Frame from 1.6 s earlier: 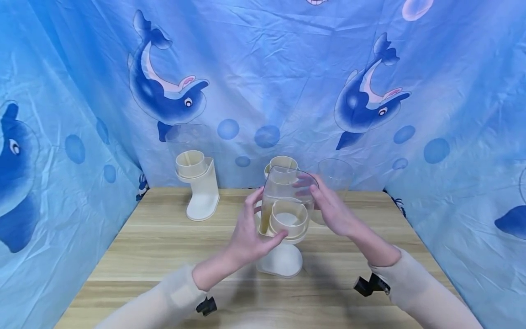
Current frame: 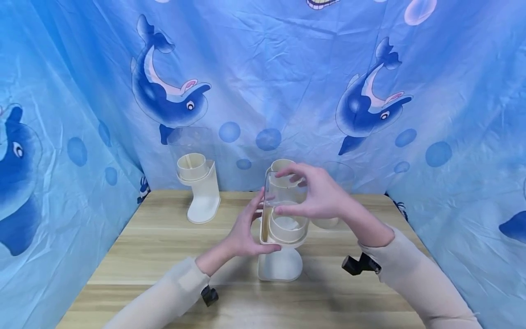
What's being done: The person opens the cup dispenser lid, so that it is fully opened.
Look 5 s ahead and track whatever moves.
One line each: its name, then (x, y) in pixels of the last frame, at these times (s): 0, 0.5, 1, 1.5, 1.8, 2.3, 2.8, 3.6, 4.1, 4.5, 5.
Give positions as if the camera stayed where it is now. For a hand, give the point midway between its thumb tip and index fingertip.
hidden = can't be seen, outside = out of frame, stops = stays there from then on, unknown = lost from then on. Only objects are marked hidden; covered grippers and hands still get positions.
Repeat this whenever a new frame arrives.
right hand: (271, 194) (272, 197) (273, 198) (275, 197) (276, 199) (280, 197) (280, 200) (294, 192) (290, 210) (288, 210) (298, 191)

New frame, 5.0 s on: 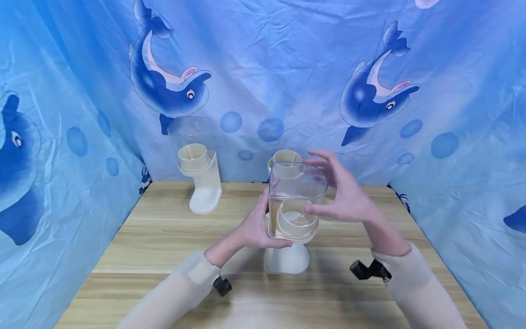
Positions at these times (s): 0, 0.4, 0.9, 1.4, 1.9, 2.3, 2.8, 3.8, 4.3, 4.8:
cream cup dispenser base: (289, 237) (290, 237) (289, 235) (287, 236) (281, 235) (273, 235) (269, 233) (264, 232) stops
clear plastic dispenser cover: (297, 197) (294, 197) (328, 172) (356, 179) (366, 183) (374, 184) (382, 187) (371, 197) (365, 199) (365, 199)
left hand: (280, 212) (278, 210) (288, 209) (295, 213) (295, 215) (287, 213) (280, 209) (275, 209) stops
right hand: (300, 182) (280, 186) (318, 155) (356, 150) (363, 155) (373, 156) (384, 160) (376, 173) (364, 178) (362, 179)

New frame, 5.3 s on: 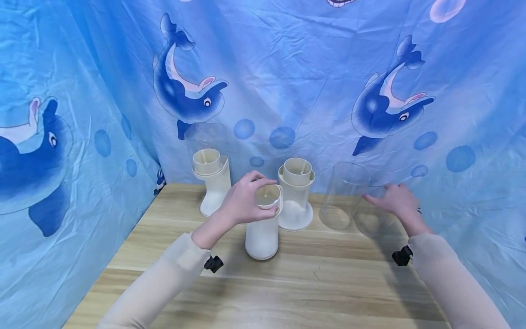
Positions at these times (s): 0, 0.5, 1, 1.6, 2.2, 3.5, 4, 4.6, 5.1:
cream cup dispenser base: (264, 220) (254, 206) (252, 195) (254, 188) (247, 185) stops
cream cup dispenser base: (214, 182) (214, 182) (214, 182) (214, 182) (214, 182) (214, 182) (214, 182) (213, 181) (202, 174)
left hand: (272, 196) (261, 180) (257, 170) (255, 165) (226, 137) (182, 149) (188, 147) (188, 145) (186, 140)
right hand: (372, 191) (372, 191) (372, 192) (372, 193) (373, 192) (309, 130) (242, 131) (199, 140) (198, 136)

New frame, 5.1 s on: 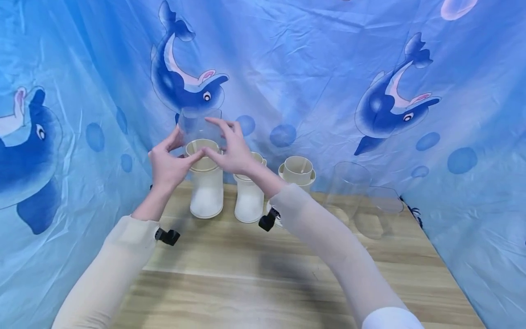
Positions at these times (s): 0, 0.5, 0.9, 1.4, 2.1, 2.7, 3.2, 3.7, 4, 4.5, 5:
cream cup dispenser base: (206, 180) (243, 207) (274, 230) (290, 242) (289, 244) (291, 247) (293, 249) (292, 247) (292, 245) stops
clear plastic dispenser cover: (201, 134) (231, 144) (280, 174) (299, 198) stops
left hand: (185, 135) (208, 149) (256, 184) (277, 207) (271, 199) (271, 200) (275, 209) (274, 215) (276, 214) (276, 213) (279, 218)
right hand: (198, 132) (230, 140) (281, 179) (303, 206) (305, 207) (323, 205) (329, 203) (329, 208) (327, 209) stops

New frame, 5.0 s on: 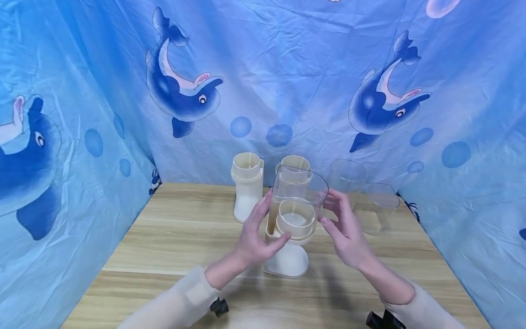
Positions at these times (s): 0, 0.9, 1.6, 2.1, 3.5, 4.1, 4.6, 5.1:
right hand: (320, 205) (273, 191) (274, 192) (275, 190) (276, 189) (277, 189) (277, 185) (289, 192)

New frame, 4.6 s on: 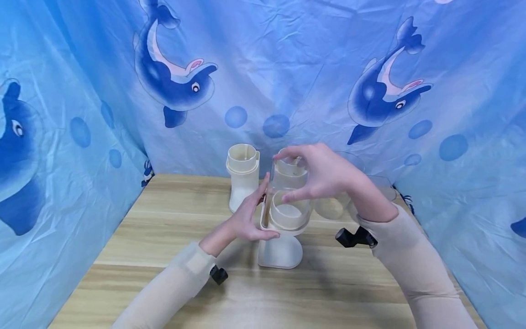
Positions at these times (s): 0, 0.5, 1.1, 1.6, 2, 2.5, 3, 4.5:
cream cup dispenser base: (283, 229) (282, 229) (282, 231) (283, 230) (284, 231) (279, 234) (275, 238) (266, 238)
clear plastic dispenser cover: (293, 191) (295, 190) (293, 190) (307, 182) (369, 168) (398, 179) (404, 185) (413, 178)
left hand: (270, 203) (273, 205) (270, 205) (275, 208) (294, 205) (291, 212) (285, 216) (275, 212)
right hand: (274, 179) (286, 186) (282, 184) (294, 171) (367, 139) (398, 152) (406, 155) (438, 145)

